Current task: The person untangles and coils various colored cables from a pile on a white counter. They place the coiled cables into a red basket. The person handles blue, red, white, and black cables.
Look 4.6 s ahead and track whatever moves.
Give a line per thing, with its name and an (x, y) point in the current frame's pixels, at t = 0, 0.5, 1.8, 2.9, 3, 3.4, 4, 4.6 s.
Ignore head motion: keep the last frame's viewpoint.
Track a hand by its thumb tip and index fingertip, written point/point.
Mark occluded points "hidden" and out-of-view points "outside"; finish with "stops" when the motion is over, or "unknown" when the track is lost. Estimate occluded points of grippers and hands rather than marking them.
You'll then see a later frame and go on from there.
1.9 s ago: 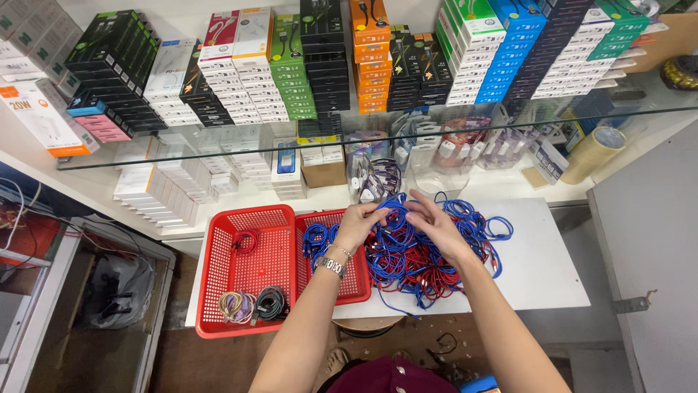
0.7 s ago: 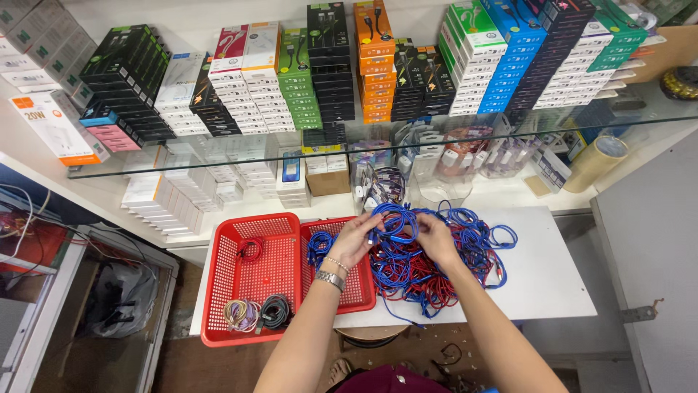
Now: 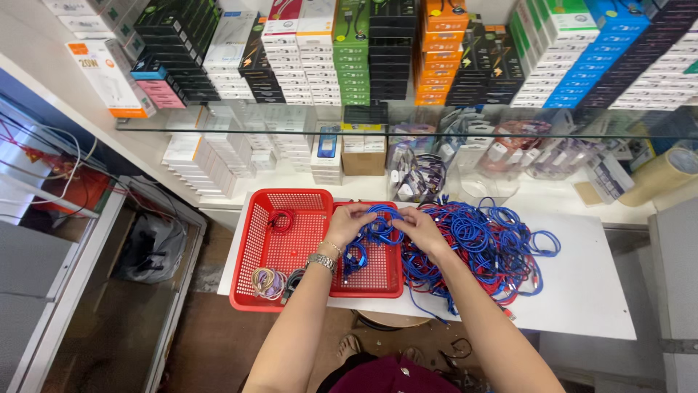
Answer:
coiled blue cable: (381, 224) (351, 249) (367, 260) stops
long blue braided cable: hidden hidden (471, 220) (479, 217) (475, 216) (467, 216) (481, 227) (451, 198)
left hand: (376, 215)/(374, 209) (345, 254)/(347, 241) (459, 231)/(447, 204) (470, 205)/(479, 206) (464, 206)/(470, 202) (462, 225)/(458, 221) (465, 238)/(465, 239) (392, 182)/(398, 179)
right hand: (394, 225)/(392, 217) (361, 255)/(365, 242) (487, 225)/(482, 221) (495, 230)/(491, 216) (493, 226)/(485, 221) (477, 222)/(477, 216) (493, 209)/(486, 207) (511, 232)/(498, 225)

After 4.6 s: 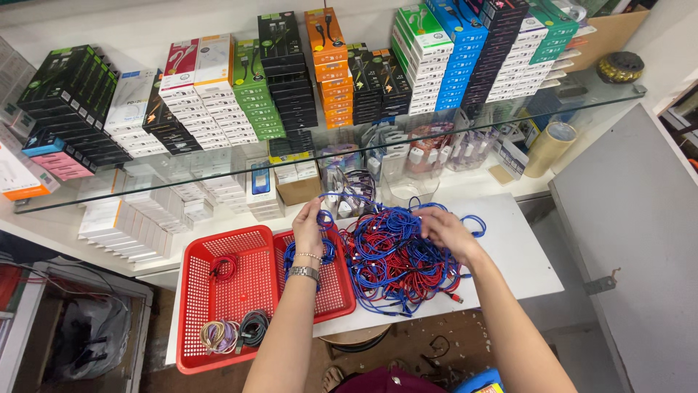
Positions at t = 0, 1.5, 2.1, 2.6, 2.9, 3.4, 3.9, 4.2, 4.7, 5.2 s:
long blue braided cable: (371, 203) (424, 215) (393, 210) (393, 214) (388, 211) (388, 214) (387, 201) (380, 206) (402, 180) (395, 185)
left hand: (316, 201)/(322, 197) (379, 226)/(373, 227) (347, 208)/(351, 213) (381, 214)/(387, 218) (381, 236)/(378, 233) (375, 215)/(383, 218) (364, 212)/(378, 214) (374, 211)/(381, 209) (327, 196)/(331, 192) (332, 199)/(338, 197)
right hand: (426, 219)/(416, 216) (473, 230)/(471, 228) (447, 215)/(440, 218) (404, 220)/(400, 208) (401, 202)/(398, 198) (389, 230)/(388, 223) (406, 200)/(401, 207) (389, 220)/(388, 230) (456, 182)/(450, 194) (448, 188)/(445, 187)

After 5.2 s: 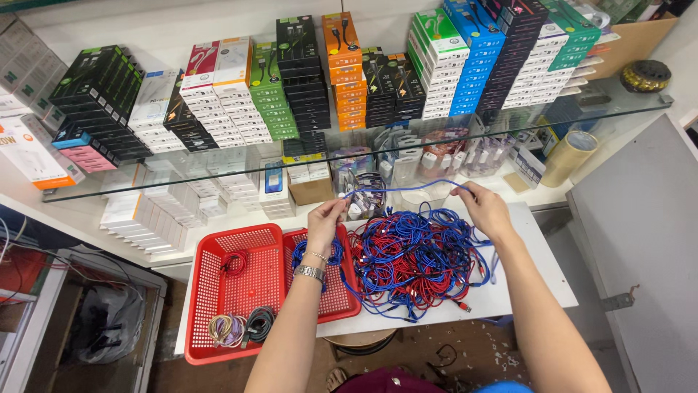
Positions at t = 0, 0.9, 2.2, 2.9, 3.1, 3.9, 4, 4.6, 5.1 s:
long blue braided cable: (408, 189) (404, 216) (420, 224) (400, 246) (413, 258) (401, 236) (391, 222) (399, 232) (374, 215)
left hand: (344, 200)/(350, 198) (381, 223)/(385, 227) (402, 234)/(405, 249) (401, 238)/(387, 237) (403, 270)/(392, 276) (394, 246)/(386, 253) (363, 230)/(361, 239) (402, 239)/(402, 251) (300, 209)/(309, 209)
right hand: (462, 195)/(458, 194) (414, 211)/(412, 212) (434, 219)/(430, 221) (405, 263)/(404, 261) (430, 267)/(432, 268) (414, 231)/(416, 216) (426, 228)/(423, 216) (411, 227)/(414, 226) (454, 236)/(452, 240)

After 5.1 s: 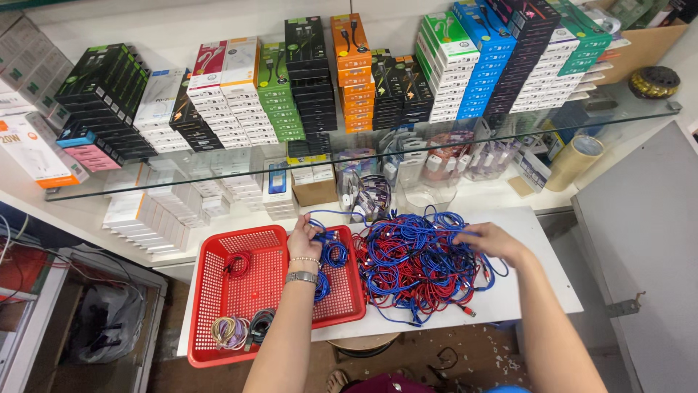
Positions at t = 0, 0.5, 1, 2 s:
long blue braided cable: (376, 219) (423, 205) (372, 232) (418, 235)
left hand: (302, 213)/(311, 213) (312, 219)/(321, 220) (359, 214)/(367, 222) (406, 235)/(412, 250)
right hand: (457, 242)/(454, 246) (495, 210)/(498, 227) (387, 242)/(383, 245) (436, 225)/(428, 230)

